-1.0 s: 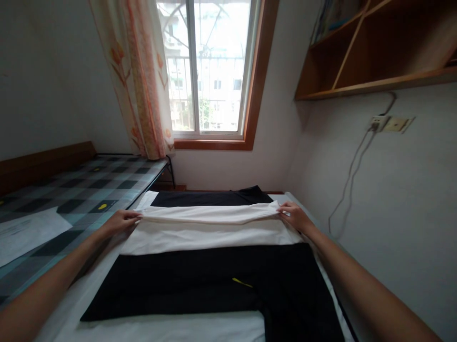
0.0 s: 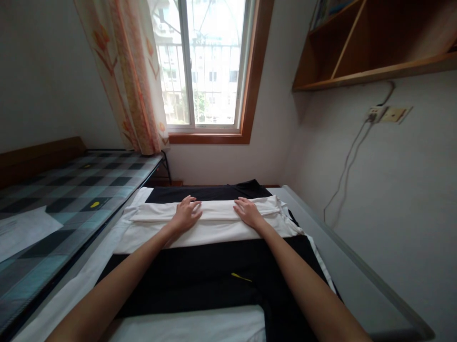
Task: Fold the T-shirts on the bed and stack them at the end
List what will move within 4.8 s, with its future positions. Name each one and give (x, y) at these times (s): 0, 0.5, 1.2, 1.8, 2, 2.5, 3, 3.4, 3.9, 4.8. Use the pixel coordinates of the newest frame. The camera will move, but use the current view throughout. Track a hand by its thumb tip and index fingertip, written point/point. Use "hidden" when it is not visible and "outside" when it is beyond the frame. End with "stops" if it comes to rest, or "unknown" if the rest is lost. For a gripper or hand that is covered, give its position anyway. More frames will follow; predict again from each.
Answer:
right hand: (235, 205)/(233, 201) (255, 205)/(257, 199) (248, 208)/(246, 202) stops

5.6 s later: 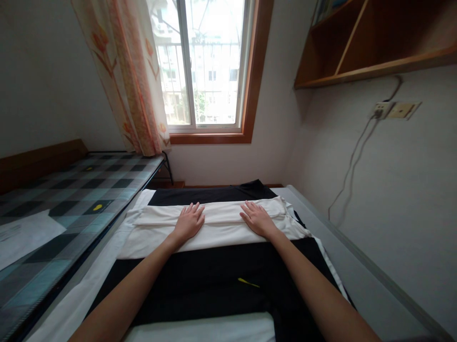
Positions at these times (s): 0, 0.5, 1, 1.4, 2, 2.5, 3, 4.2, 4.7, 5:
left hand: (204, 216)/(205, 207) (203, 216)/(204, 207) (204, 216)/(204, 207) (203, 216)/(201, 205) (152, 224)/(158, 223) (135, 223)/(142, 222) (135, 231)/(138, 233) (187, 222)/(186, 209) (184, 220)/(184, 210) (184, 220)/(184, 210)
right hand: (240, 214)/(240, 206) (260, 206)/(262, 201) (255, 206)/(260, 199) (254, 208)/(256, 202) (246, 211)/(245, 205) (242, 216)/(237, 218) (245, 218)/(240, 219) (250, 211)/(252, 203) stops

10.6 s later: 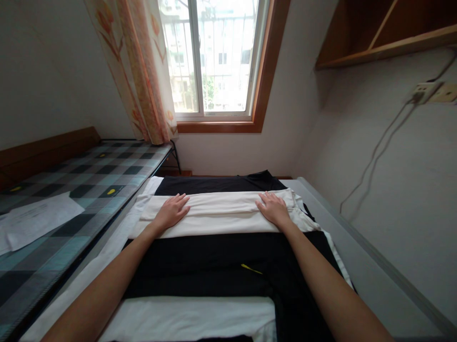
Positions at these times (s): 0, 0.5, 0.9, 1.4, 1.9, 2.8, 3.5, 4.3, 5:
white T-shirt: (223, 213) (223, 213) (223, 213) (223, 213) (223, 213) (223, 213) (223, 213) (223, 213) (240, 212)
left hand: (189, 208)/(190, 198) (189, 208)/(190, 198) (189, 208)/(190, 198) (189, 208)/(190, 198) (189, 208)/(190, 198) (189, 208)/(189, 197) (166, 200)/(161, 197) (157, 214)/(159, 206) (205, 198)/(201, 187)

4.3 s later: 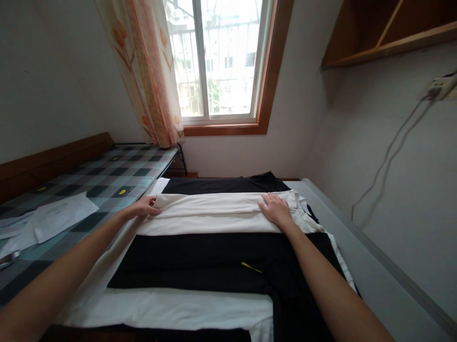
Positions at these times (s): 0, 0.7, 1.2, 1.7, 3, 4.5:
white T-shirt: (226, 213) (242, 212) (247, 213) (247, 212) (245, 212) (250, 212)
left hand: (163, 213)/(165, 205) (208, 198)/(205, 188) (217, 204)/(218, 201) (218, 201)/(219, 198) (229, 215)/(228, 202) unknown
right hand: (260, 202)/(262, 196) (260, 202)/(262, 196) (260, 202)/(262, 196) (260, 202)/(262, 195) (242, 208)/(245, 198) (293, 207)/(298, 208)

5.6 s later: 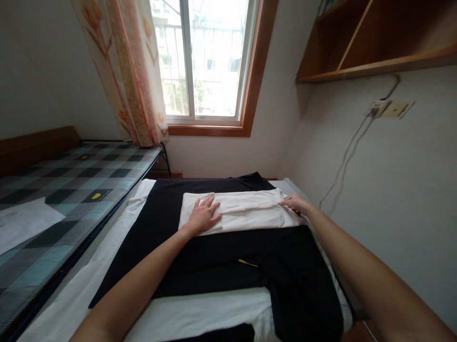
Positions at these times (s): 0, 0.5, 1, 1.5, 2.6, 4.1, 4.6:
white T-shirt: (239, 211) (237, 210) (220, 210) stops

